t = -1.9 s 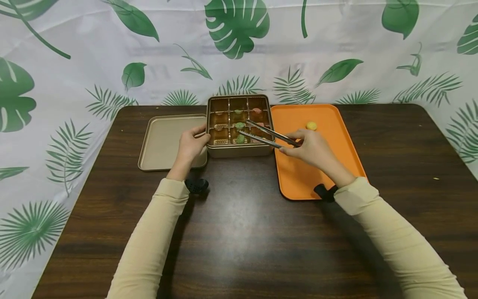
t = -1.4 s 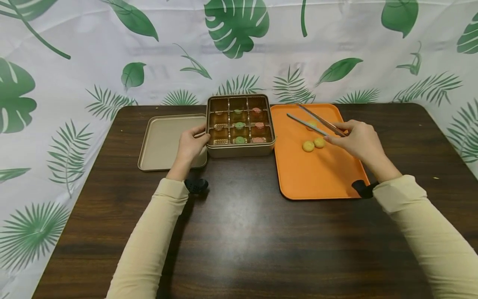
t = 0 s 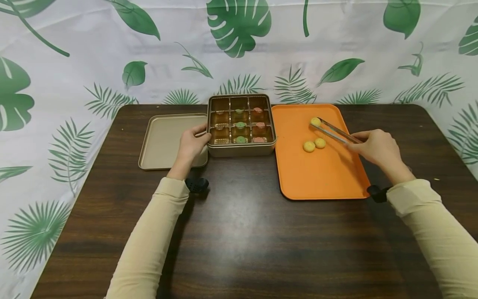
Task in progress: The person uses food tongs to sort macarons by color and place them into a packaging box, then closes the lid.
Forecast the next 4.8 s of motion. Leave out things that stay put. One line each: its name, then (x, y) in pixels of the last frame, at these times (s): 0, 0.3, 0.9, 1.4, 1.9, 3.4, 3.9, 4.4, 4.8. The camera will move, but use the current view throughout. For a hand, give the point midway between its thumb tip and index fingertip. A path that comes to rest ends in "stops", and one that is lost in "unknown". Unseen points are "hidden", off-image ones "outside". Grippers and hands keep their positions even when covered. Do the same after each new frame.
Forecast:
metal food tongs: (344, 138) (340, 125) (302, 111) (275, 115) (260, 118) (300, 116) (328, 136) (342, 155) (346, 158)
yellow macaron: (315, 122) (311, 105) (273, 91) (244, 99) (228, 104) (220, 111) stops
right hand: (349, 140) (344, 128) (307, 114) (279, 118) (262, 118) (303, 117) (332, 138) (347, 157) (351, 160)

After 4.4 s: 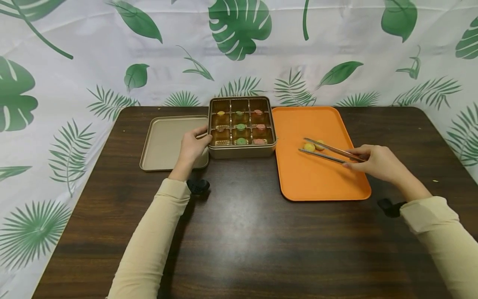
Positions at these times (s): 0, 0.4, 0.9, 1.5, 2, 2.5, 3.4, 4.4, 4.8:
metal food tongs: (341, 156) (345, 159) (345, 162) (345, 150) (329, 130) (296, 125) (260, 128) (265, 126) (295, 124)
yellow macaron: (309, 147) (309, 147) (308, 150) (311, 134) (296, 114) (262, 109) (228, 117) (220, 127) (220, 127)
right hand: (347, 158) (351, 162) (350, 164) (350, 153) (333, 135) (300, 126) (264, 130) (270, 126) (297, 125)

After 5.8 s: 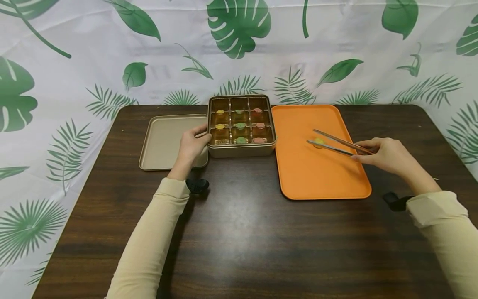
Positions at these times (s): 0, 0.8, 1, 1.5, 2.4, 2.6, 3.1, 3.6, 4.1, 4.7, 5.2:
metal food tongs: (350, 149) (356, 155) (356, 155) (354, 146) (301, 129) (284, 131) (265, 140) (262, 142) (261, 143) (275, 133) (315, 122)
yellow macaron: (318, 143) (318, 143) (319, 143) (319, 130) (262, 115) (245, 119) (227, 132) (223, 135) (224, 137) (220, 142) (220, 142)
right hand: (355, 151) (362, 158) (362, 158) (360, 149) (305, 131) (289, 133) (270, 142) (265, 144) (264, 145) (280, 134) (318, 126)

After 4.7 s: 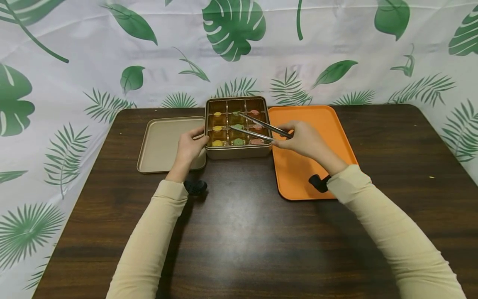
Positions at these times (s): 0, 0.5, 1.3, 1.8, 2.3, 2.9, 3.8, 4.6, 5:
metal food tongs: (272, 134) (310, 123) (365, 130) (374, 139) (373, 144) (375, 146) (375, 148) stops
left hand: (209, 131) (209, 131) (209, 131) (208, 131) (209, 131) (208, 131) (195, 132) (144, 144) (143, 151)
right hand: (277, 135) (314, 127) (368, 130) (379, 138) (380, 143) (379, 146) (379, 147) (376, 142) (368, 134)

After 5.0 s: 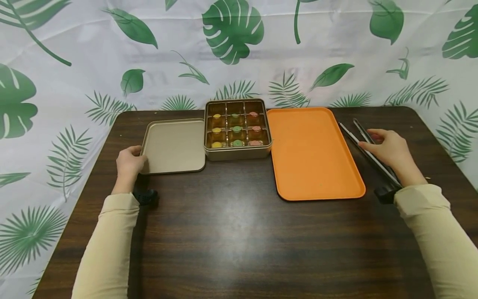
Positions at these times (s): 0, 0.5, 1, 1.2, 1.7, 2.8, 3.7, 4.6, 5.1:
square gold tin lid: (173, 146) (172, 145) (154, 137) (151, 128) (196, 123) (241, 129) (249, 102) (238, 101) (235, 118)
left hand: (143, 153) (140, 149) (118, 137) (113, 131) (156, 118) (204, 131) (206, 113) (211, 112) (215, 122)
right hand: (364, 135) (344, 137) (317, 135) (303, 132) (274, 139) (279, 137) (287, 111) (271, 103) (261, 118)

